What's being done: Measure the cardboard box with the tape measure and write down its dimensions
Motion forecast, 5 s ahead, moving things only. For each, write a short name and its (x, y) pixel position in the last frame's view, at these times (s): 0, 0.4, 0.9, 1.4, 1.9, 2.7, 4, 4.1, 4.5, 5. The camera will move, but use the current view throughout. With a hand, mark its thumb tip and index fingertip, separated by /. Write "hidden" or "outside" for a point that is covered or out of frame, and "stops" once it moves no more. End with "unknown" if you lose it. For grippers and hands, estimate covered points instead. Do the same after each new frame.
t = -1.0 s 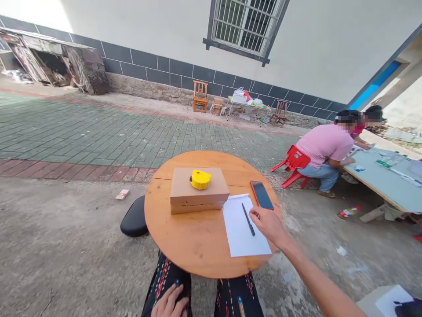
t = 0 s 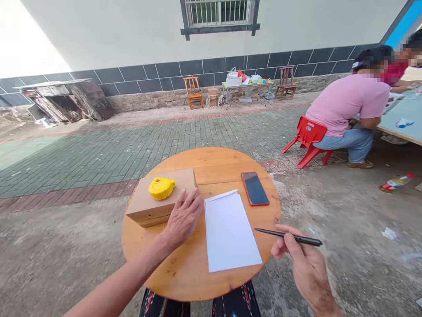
black pen: (289, 236) (281, 228) (259, 229) (244, 220) (236, 213) (237, 212) (233, 212) stops
white paper notepad: (230, 232) (232, 231) (231, 237) (231, 244) stops
left hand: (194, 208)/(201, 207) (215, 247)/(222, 229) (216, 254)/(217, 232) (221, 253)/(223, 237) (227, 252)/(225, 232) (227, 248)/(223, 232) (221, 246)/(224, 232) stops
right hand: (285, 236)/(277, 229) (273, 221)/(264, 216) (249, 225)/(247, 217) (232, 214)/(230, 216) (225, 208)/(224, 214) (224, 209)/(223, 212) (222, 208)/(221, 213) stops

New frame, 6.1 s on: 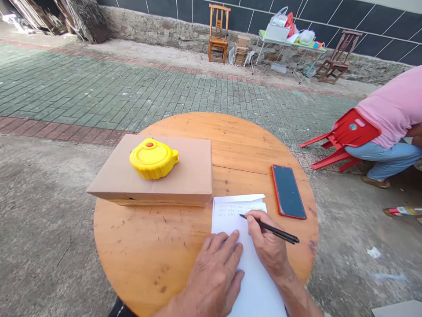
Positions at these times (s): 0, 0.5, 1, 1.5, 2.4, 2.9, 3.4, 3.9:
black pen: (270, 228) (269, 228) (275, 227) (272, 227) (272, 226) (274, 226) (274, 225) (280, 226)
right hand: (251, 216)/(245, 220) (250, 216)/(245, 220) (254, 215)/(249, 218) (253, 215)/(248, 219) (253, 215)/(248, 219) (255, 215)/(249, 218) (255, 214)/(250, 218) (260, 214)/(255, 218)

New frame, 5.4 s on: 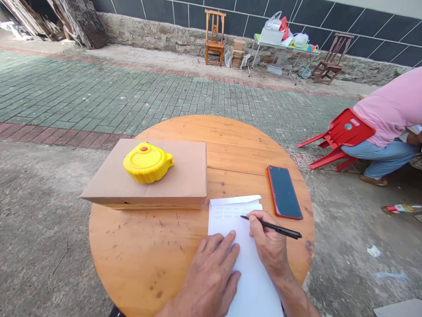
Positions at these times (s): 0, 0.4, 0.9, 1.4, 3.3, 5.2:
black pen: (271, 226) (271, 226) (270, 226) (271, 226) (257, 252) (257, 252)
left hand: (233, 268)/(241, 249) (233, 269)/(241, 249) (233, 269)/(241, 250) (233, 267)/(241, 247) outside/(107, 310) outside

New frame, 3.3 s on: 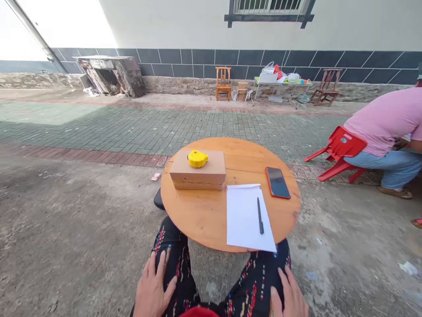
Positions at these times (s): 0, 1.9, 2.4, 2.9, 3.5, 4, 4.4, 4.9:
left hand: (170, 275)/(164, 254) (159, 282)/(156, 259) (166, 294)/(173, 272) unknown

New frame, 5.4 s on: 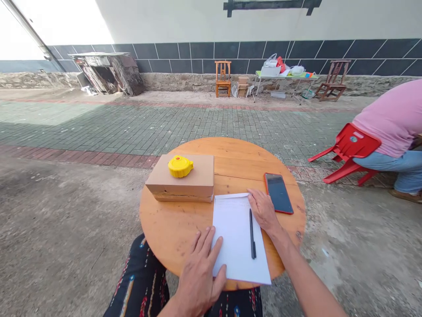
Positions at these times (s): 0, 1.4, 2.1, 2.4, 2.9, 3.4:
yellow tape measure: (180, 166) (180, 166) (181, 165) (195, 236) (275, 236) (264, 220)
left hand: (218, 265)/(224, 240) (136, 311)/(135, 275) (143, 301)/(141, 272) (144, 299)/(140, 272) (140, 291)/(137, 271) (136, 187)/(141, 179)
right hand: (250, 195)/(245, 190) (247, 250)/(243, 235) (171, 174)/(180, 159) (189, 244)/(192, 210) (263, 241)/(276, 222) (243, 207)/(249, 194)

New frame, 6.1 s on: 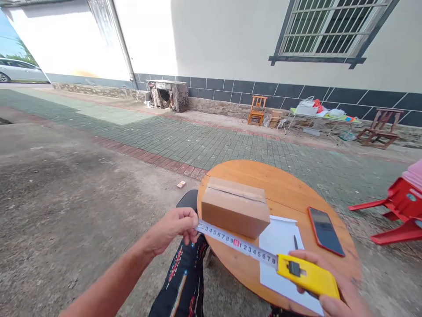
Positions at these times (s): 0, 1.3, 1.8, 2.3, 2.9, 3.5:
yellow tape measure: (309, 276) (291, 206) (298, 213) (271, 226) (233, 243) (233, 243)
left hand: (202, 224)/(195, 229) (211, 187)/(204, 193) (210, 177)/(203, 183) (246, 180)/(239, 181) (243, 183)/(236, 187) (240, 177)/(237, 182)
right hand: (314, 277)/(293, 248) (292, 204)/(281, 205) (297, 216)/(285, 215) unknown

